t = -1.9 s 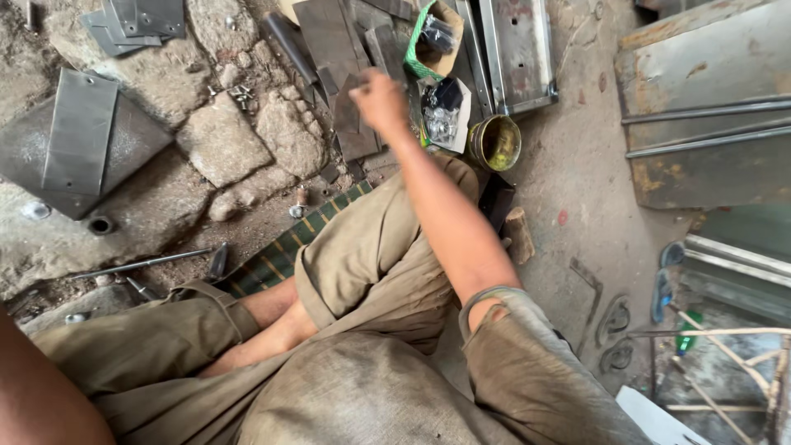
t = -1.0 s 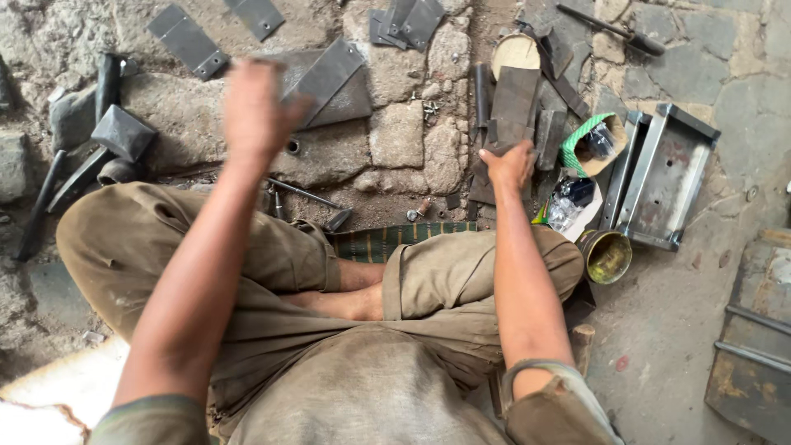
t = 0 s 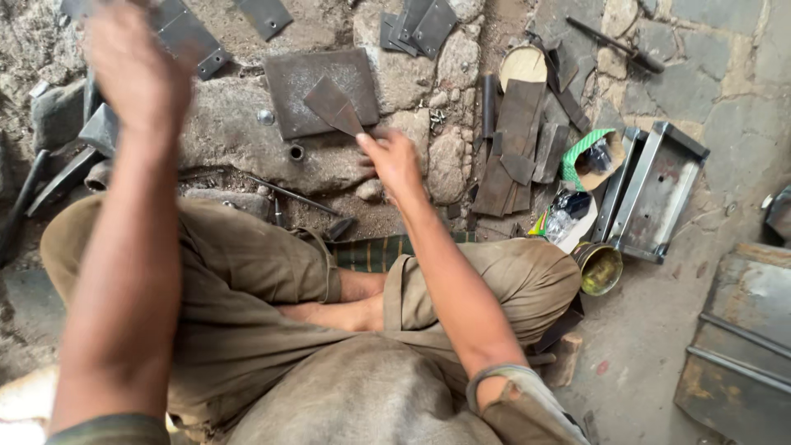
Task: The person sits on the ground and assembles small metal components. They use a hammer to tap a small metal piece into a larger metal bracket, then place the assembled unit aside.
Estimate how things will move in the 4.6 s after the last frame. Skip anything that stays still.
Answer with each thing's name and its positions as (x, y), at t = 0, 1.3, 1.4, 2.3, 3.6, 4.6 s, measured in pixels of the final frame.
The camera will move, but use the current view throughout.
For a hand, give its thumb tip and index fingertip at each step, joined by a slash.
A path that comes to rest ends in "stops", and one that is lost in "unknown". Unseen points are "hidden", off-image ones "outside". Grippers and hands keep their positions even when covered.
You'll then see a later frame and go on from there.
long steel plate with holes: (192, 40) (273, 76) (293, 93) (302, 98) (299, 113) (290, 122)
rusty pointed metal plate: (332, 105) (328, 104) (318, 118) stops
small rectangular steel plate: hidden (359, 135) (350, 137) (348, 136) (374, 179) (349, 151)
right hand: (368, 134)/(377, 129) (364, 149)/(370, 120) (350, 149)/(361, 119) (350, 152)/(355, 118) (366, 184)/(363, 179) (343, 162)/(347, 151)

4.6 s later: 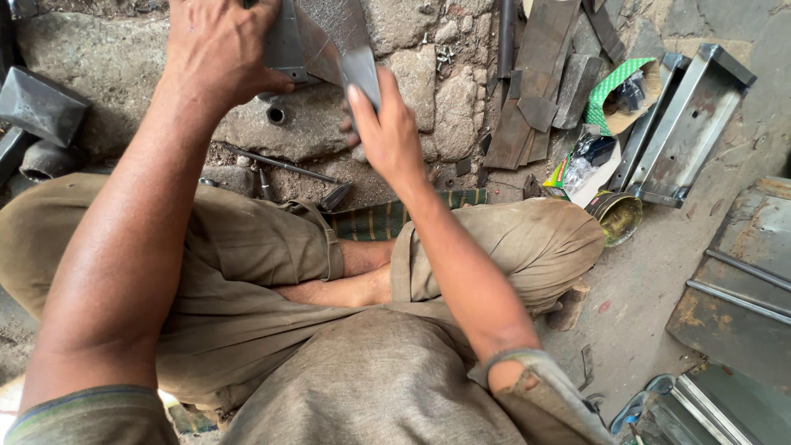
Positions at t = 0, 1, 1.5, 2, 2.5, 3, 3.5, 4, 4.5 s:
long steel plate with holes: (284, 42) (303, 66) (224, 6) (247, 29) (266, 48) (277, 49) (280, 50) (278, 51) (286, 55)
small rectangular steel plate: (360, 77) (341, 47) (323, 28) (355, 14) (360, 173) (344, 186) (347, 181) (346, 182) (352, 176)
left hand: (289, 91)/outside (282, 70)/(270, 60) (248, 60)/outside unknown
right hand: (354, 92)/(356, 77) (321, 79)/(320, 58) (304, 63)/(323, 13) (346, 28)/(330, 10) (350, 184)/(357, 165) (334, 196)/(343, 180) (340, 189)/(346, 178) (339, 190)/(344, 179) (348, 186)/(350, 179)

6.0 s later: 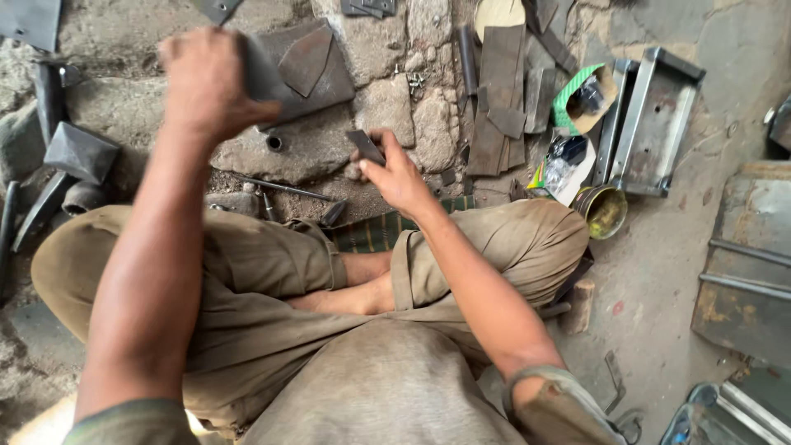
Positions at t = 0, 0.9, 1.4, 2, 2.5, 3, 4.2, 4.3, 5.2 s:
long steel plate with holes: (260, 69) (202, 41) (190, 41) (174, 40) (168, 31) (255, 86) (268, 101) (269, 101) (283, 95)
rusty pointed metal plate: (305, 61) outside outside outside outside outside hidden hidden hidden
small rectangular steel plate: (366, 147) outside (444, 46) (506, 112) (520, 116) (370, 87) (358, 197) (357, 197) (313, 72)
grey pointed metal plate: (507, 121) hidden hidden (504, 116) (489, 108) (310, 81) stops
left hand: (273, 102)/(225, 31) (233, 89)/(164, 30) unknown
right hand: (356, 156)/(358, 128) outside (462, 79)/(484, 51) (497, 123)/(516, 85) (486, 107)/(498, 92) (348, 88)/(356, 74) (348, 203)/(348, 194) (348, 202)/(348, 194) (316, 76)/(319, 65)

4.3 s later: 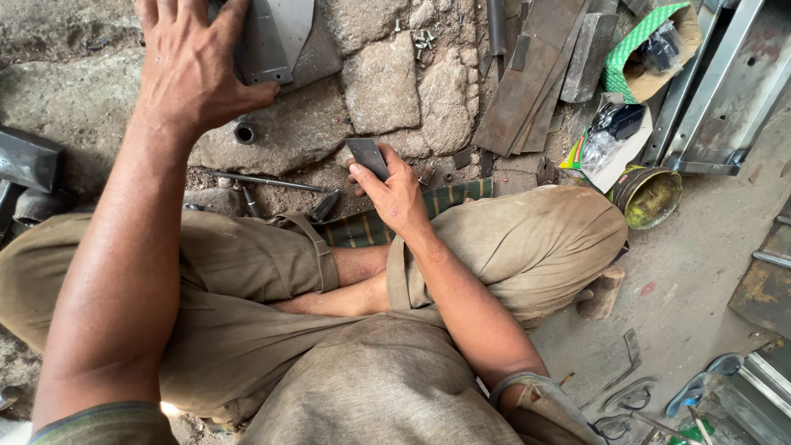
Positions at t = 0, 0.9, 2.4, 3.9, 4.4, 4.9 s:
long steel plate with holes: (262, 44) (279, 35) (249, 8) hidden (270, 18) (273, 20)
small rectangular steel plate: (367, 158) (311, 5) (319, 10) (386, 152) stops
left hand: (270, 95)/outside (287, 79)/outside (264, 52)/outside unknown
right hand: (356, 165)/(357, 154) (315, 10)/outside (305, 26)/outside (371, 164)/(379, 147) (371, 164)/(380, 145) (375, 156)/(381, 145)

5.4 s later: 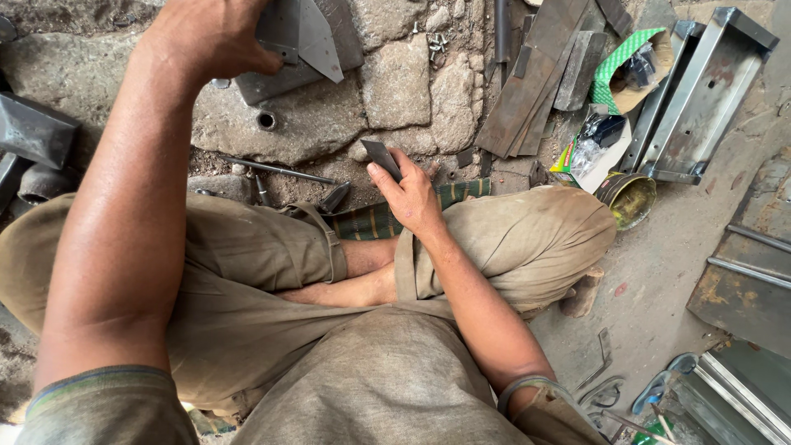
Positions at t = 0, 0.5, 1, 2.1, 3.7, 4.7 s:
long steel plate with holes: (279, 27) (281, 24) (287, 22) (300, 24) outside hidden
small rectangular steel plate: (381, 158) (381, 151) outside (331, 4) (380, 152) (420, 45)
left hand: (272, 64)/(270, 0) (272, 64)/outside (274, 59)/outside (287, 32)/outside outside (151, 138)/(130, 120)
right hand: (373, 165)/(377, 159) (377, 155)/(377, 147) (331, 4)/outside (314, 60)/(312, 32) (377, 144)/(376, 118) (457, 98)/(468, 74)

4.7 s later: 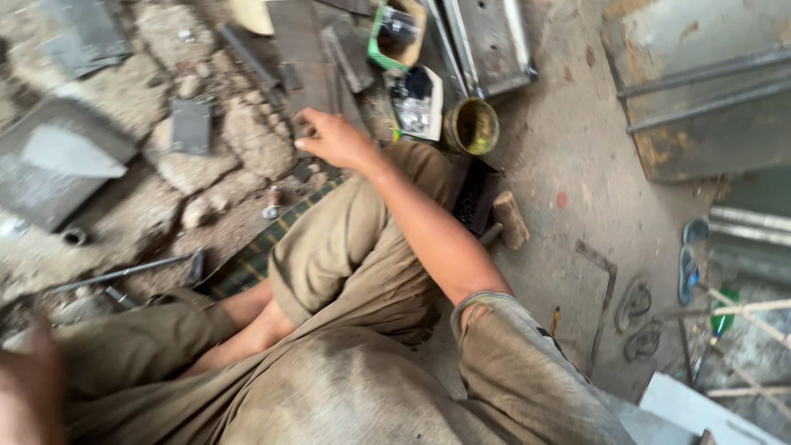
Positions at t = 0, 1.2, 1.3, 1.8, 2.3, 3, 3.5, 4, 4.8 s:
small shiny lock part: hidden hidden (389, 91) (409, 71) (209, 174) (114, 239) (109, 279) (107, 268) hidden
round tin of cream paste: (251, 12) (251, 12) (251, 12) (251, 12) (251, 12) (251, 12) (258, 2) outside (206, 70)
left hand: (54, 320)/(25, 317) (63, 324)/(45, 321) (64, 324)/(46, 321) (85, 297)/(67, 293) (188, 240)/(148, 215) (115, 249)/(112, 246) (112, 285)/(110, 284) (105, 276)/(101, 273) (152, 225)/(151, 207)
right hand: (294, 140)/(294, 117) (391, 100)/(394, 94) (387, 96)/(396, 87) (416, 78)/(406, 60) (230, 177)/(208, 161) outside outside outside (259, 54)/(256, 45)

